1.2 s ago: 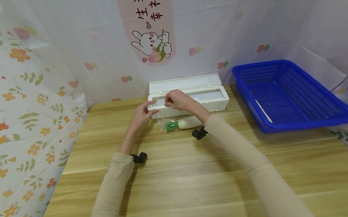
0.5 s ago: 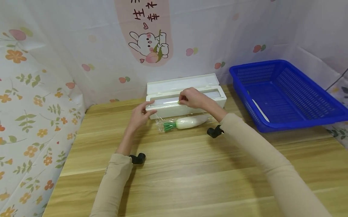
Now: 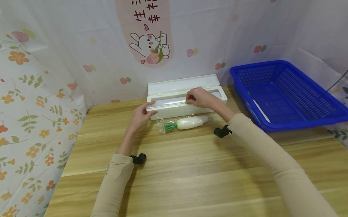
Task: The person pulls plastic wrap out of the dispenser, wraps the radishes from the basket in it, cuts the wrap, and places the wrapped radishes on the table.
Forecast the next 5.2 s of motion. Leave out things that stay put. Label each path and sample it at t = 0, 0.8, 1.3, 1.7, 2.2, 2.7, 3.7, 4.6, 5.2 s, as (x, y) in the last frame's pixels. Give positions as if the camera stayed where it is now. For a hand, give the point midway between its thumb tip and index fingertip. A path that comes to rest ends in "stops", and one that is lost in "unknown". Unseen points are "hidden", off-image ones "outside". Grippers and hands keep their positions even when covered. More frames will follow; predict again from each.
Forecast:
green slide cutter: (187, 102) (208, 99) (219, 98) (224, 96) stops
left hand: (158, 106) (158, 106) (158, 106) (158, 106) (158, 106) (159, 109) (159, 115) (158, 120) (160, 127)
right hand: (189, 103) (211, 100) (222, 98) (226, 97) (226, 97) (225, 97) (219, 101) (220, 104) (222, 113)

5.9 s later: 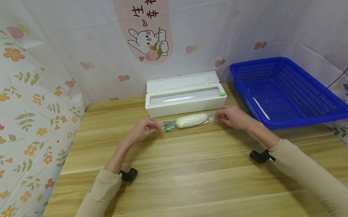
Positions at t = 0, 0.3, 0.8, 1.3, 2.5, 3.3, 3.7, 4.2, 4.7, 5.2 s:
white radish with green top: (186, 121) (186, 121) (186, 121) (187, 121) (186, 116) (185, 111) (187, 111) (188, 111) (188, 110) (184, 109)
sheet of clear plastic wrap: (188, 121) (189, 121) (189, 121) (189, 121) (188, 116) (187, 111) (189, 111) (190, 111) (190, 110) (186, 109)
left hand: (161, 131) (162, 132) (164, 132) (164, 121) (161, 123) (157, 114) (159, 114) (159, 115) (159, 113) (156, 109)
right hand: (220, 119) (219, 120) (217, 120) (215, 114) (217, 108) (219, 107) (223, 106) (224, 106) (223, 107) (216, 105)

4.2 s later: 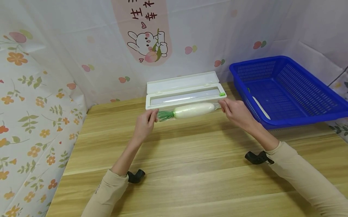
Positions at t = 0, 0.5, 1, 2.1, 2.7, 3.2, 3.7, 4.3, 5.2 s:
white radish with green top: (188, 111) (187, 110) (183, 109) (184, 105) (177, 105) (175, 105) (167, 106) (155, 112) (132, 114)
sheet of clear plastic wrap: (189, 111) (189, 110) (185, 109) (185, 106) (178, 105) (176, 105) (168, 106) (156, 113) (133, 115)
left hand: (159, 115) (159, 114) (155, 110) (163, 103) (183, 107) (182, 106) (172, 106) (160, 110) (135, 112)
right hand: (223, 106) (222, 107) (215, 104) (202, 118) (192, 117) (190, 119) (194, 114) (206, 105) (216, 95)

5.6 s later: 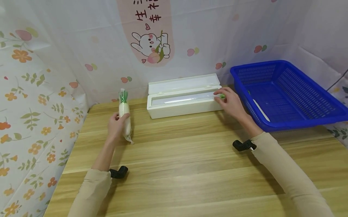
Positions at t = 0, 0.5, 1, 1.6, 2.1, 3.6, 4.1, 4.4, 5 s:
white radish with green top: (125, 116) (115, 117) (104, 119) (103, 121) (107, 122) stops
sheet of clear plastic wrap: (125, 117) (115, 119) (104, 120) (102, 122) (107, 124) stops
left hand: (127, 113) (116, 117) (107, 119) (102, 120) (105, 117) (155, 104) (159, 105) (159, 106) (157, 101)
right hand: (217, 96) (218, 97) (220, 95) (220, 95) (220, 97) (220, 95) (221, 96) (221, 95) (220, 88)

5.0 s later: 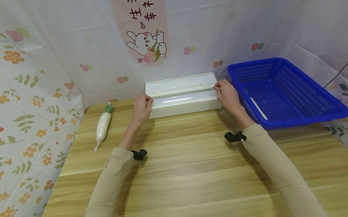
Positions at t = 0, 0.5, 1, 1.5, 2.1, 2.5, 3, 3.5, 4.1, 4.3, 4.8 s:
sheet of clear plastic wrap: (183, 96) (183, 93) (182, 90) (181, 84) (182, 78) (181, 73) (180, 68) (181, 69) (183, 78) (184, 82) (183, 95)
left hand: (154, 100) (152, 95) (149, 88) (145, 79) (139, 65) (134, 55) (130, 46) (129, 51) (128, 67) (129, 74) (130, 96)
right hand: (217, 87) (217, 81) (218, 75) (221, 67) (224, 50) (226, 38) (229, 26) (233, 29) (240, 48) (242, 56) (238, 83)

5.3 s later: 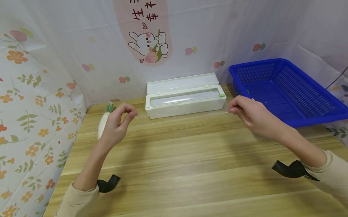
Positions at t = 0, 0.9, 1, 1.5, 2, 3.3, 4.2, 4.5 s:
sheet of clear plastic wrap: (184, 106) (187, 122) (188, 124) (189, 128) stops
left hand: (137, 114) (152, 143) (153, 146) (160, 156) (164, 157) (163, 151) stops
right hand: (232, 111) (226, 142) (227, 144) (230, 148) (230, 148) (228, 134) (239, 99) (250, 90)

